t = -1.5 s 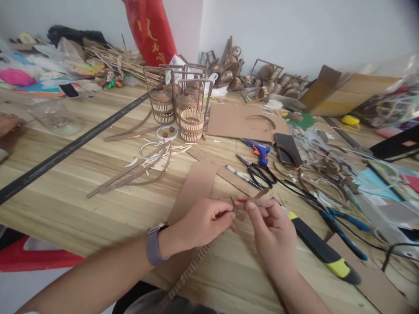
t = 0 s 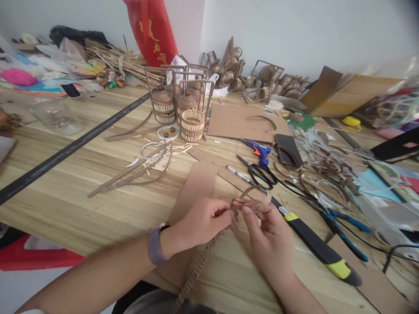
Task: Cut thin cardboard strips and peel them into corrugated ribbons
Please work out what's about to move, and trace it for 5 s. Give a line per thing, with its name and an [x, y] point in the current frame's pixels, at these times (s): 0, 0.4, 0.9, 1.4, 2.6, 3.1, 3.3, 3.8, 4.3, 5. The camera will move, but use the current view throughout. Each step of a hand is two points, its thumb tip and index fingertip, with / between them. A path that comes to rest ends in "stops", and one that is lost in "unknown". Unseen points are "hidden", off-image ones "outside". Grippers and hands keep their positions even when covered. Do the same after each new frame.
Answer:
corrugated cardboard ribbon: [200, 266] [203, 264] [217, 252] [243, 203] [235, 189] [223, 180] [219, 175] [214, 176] [207, 176] [200, 179]
thin brown paper liner strip: [254, 189] [259, 186] [248, 182] [212, 162] [243, 215] [215, 247] [233, 214] [228, 247] [229, 238] [227, 232]
left hand: [235, 214]/[234, 230] [239, 213]/[237, 229] [241, 198]/[239, 203] [236, 206]/[239, 203] [248, 217]/[237, 221] [239, 202]/[233, 206] [239, 201]/[232, 205] [238, 202]/[230, 205] [237, 201]/[226, 202] [237, 200]/[223, 202]
right hand: [243, 208]/[241, 210] [249, 203]/[250, 207] [240, 215]/[241, 194] [261, 200]/[248, 190] [250, 205]/[247, 195] [254, 213]/[238, 208] [256, 218]/[262, 185] [247, 211]/[244, 211] [233, 210]/[229, 212] [234, 210]/[228, 210]

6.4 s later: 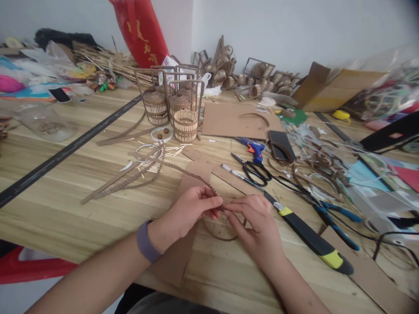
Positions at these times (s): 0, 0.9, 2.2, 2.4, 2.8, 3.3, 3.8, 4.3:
corrugated cardboard ribbon: [198, 177] [203, 177] [217, 174] [217, 174] [219, 178] [220, 171] stops
thin brown paper liner strip: [224, 239] hidden hidden hidden [232, 231] [243, 193] [244, 195] [246, 194]
left hand: [230, 200]/[218, 200] [224, 213]/[224, 220] [221, 214]/[216, 222] [218, 215]/[212, 222] [220, 216]/[215, 225] [227, 213]/[227, 223] [219, 213]/[218, 224] [223, 211]/[219, 222]
right hand: [226, 209]/[224, 210] [234, 207]/[233, 213] [230, 210]/[226, 214] [228, 212]/[226, 218] [236, 213]/[234, 220] [234, 212]/[233, 215] [236, 213]/[232, 218] [253, 197]/[249, 201]

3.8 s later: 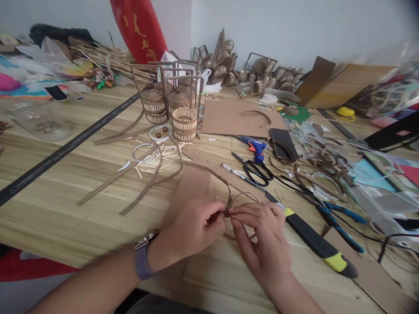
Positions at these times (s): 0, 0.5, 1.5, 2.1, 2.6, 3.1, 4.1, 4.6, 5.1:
corrugated cardboard ribbon: [216, 175] [217, 174] [222, 174] [175, 167] [94, 155] [169, 172] stops
straight thin cardboard strip: [111, 181] [111, 181] [111, 181] [111, 181] [111, 179] [112, 177] [103, 170] [239, 144] [259, 173]
right hand: [236, 216]/[231, 221] [254, 199]/[250, 203] [274, 195]/[265, 177] unknown

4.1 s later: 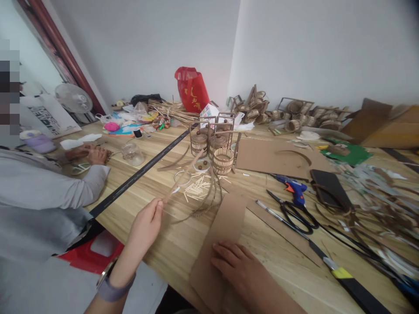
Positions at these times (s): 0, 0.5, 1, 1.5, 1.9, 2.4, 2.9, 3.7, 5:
straight thin cardboard strip: [172, 194] [276, 193] [298, 219] [291, 218] [264, 194] [256, 189] [251, 187] [251, 190] [255, 192]
left hand: [164, 201]/[163, 214] [264, 228]/[257, 233] [278, 242]/[273, 251] [280, 254]/[273, 258] [267, 231]/[261, 231] [264, 227]/[258, 228] [263, 227]/[257, 227] [263, 227]/[256, 228] [268, 229]/[260, 230]
right hand: [222, 269]/[211, 262] [262, 236]/[254, 228] [280, 229]/[275, 235] [279, 232]/[272, 235] [264, 240]/[264, 245] [265, 245]/[261, 248] [266, 244]/[261, 246] [267, 244]/[262, 243] [270, 246]/[267, 249]

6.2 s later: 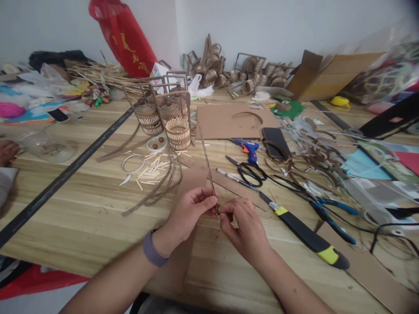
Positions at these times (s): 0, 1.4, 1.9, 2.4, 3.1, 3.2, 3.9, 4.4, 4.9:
straight thin cardboard strip: [208, 167] [233, 183] [225, 181] [223, 179] [225, 178] [223, 177] [224, 181] [215, 180] [226, 178]
left hand: [221, 198]/[217, 198] [218, 214]/[219, 224] [218, 209]/[219, 219] [221, 210]/[223, 215] [225, 208]/[224, 211] [225, 208]/[226, 212] [219, 209]/[222, 218] [221, 212]/[225, 219] [223, 216]/[225, 219]
right hand: [225, 211]/[222, 219] [231, 213]/[231, 219] [223, 213]/[226, 212] [227, 208]/[225, 210] [229, 206]/[225, 206] [227, 207]/[223, 206] [231, 208]/[228, 207] [228, 209]/[225, 211] [233, 208]/[230, 209]

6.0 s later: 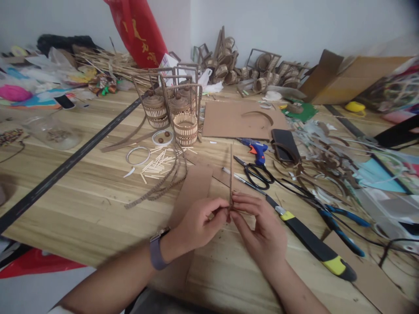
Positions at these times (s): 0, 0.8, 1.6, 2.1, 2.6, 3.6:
straight thin cardboard strip: [231, 180] [241, 163] [235, 179] [238, 176] [242, 172] [238, 169]
left hand: [227, 210]/[228, 220] [232, 210]/[234, 215] [230, 210]/[233, 217] [226, 208]/[229, 219] [232, 206]/[234, 213] [233, 206]/[233, 216]

